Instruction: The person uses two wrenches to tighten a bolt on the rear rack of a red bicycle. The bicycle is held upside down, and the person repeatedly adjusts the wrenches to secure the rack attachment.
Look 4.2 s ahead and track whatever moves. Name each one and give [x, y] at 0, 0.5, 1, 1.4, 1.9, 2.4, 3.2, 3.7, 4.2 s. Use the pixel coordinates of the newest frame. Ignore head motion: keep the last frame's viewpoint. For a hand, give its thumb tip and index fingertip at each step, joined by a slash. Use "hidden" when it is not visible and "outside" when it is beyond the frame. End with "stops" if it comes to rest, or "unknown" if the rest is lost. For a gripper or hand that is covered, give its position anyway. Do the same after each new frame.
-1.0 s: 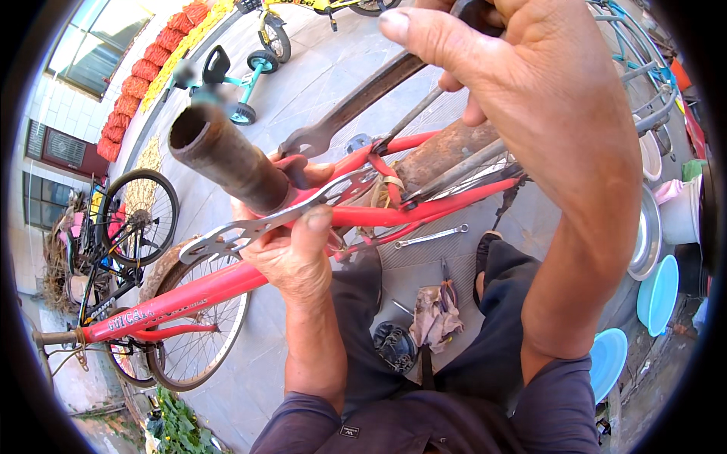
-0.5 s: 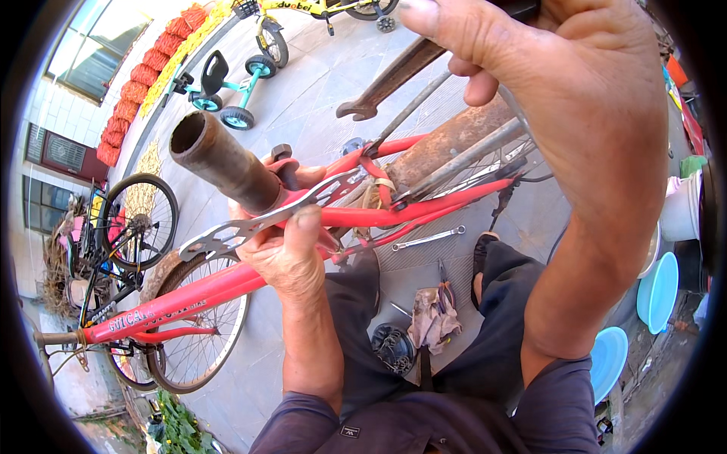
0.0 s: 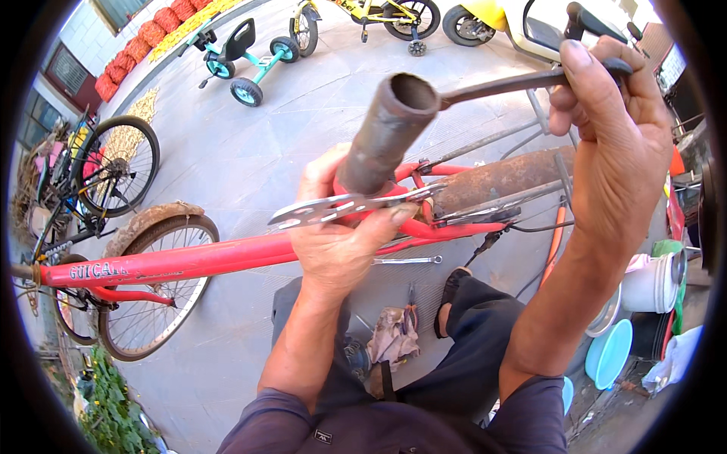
dark rusty open-end wrench: [517, 83] [503, 61] [470, 69] [457, 80] [492, 100] [531, 132] [541, 142] [573, 140] [534, 104]
flat silver multi-hole wrench: [352, 205] [415, 222] [439, 245] [441, 242] [443, 247] [449, 247] [452, 243] [447, 242] [445, 241]
left hand: [406, 208]/[356, 148] [430, 206]/[388, 163] [437, 219]/[395, 172] stops
right hand: [574, 50]/[576, 42] outside outside outside outside/[532, 1] [581, 57]/[577, 55] [573, 88]/[567, 95] [624, 106]/[618, 103] outside

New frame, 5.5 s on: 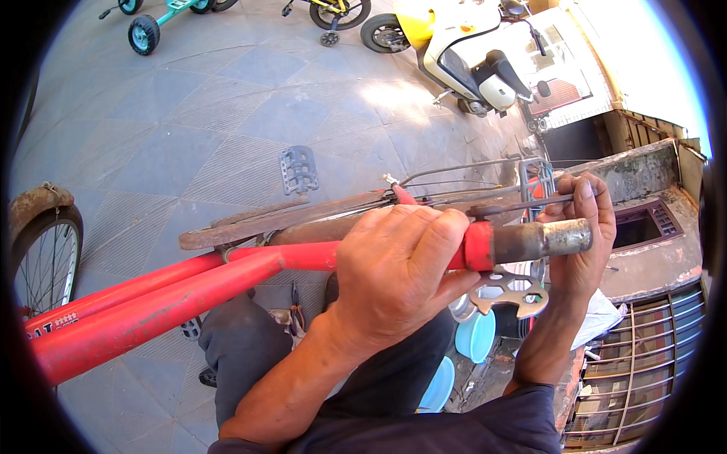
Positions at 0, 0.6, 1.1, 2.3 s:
dark rusty open-end wrench: [528, 204] [523, 201] [532, 186] [550, 202]
flat silver multi-hole wrench: [500, 291] [472, 291] [393, 258] [410, 257]
left hand: [459, 262]/[462, 225] [451, 256]/[447, 221] [419, 253]/[385, 200] [436, 252]/[401, 198]
right hand: [588, 185]/[582, 179] [581, 196]/[579, 190] [555, 175]/[548, 168] [571, 186]/[567, 180]

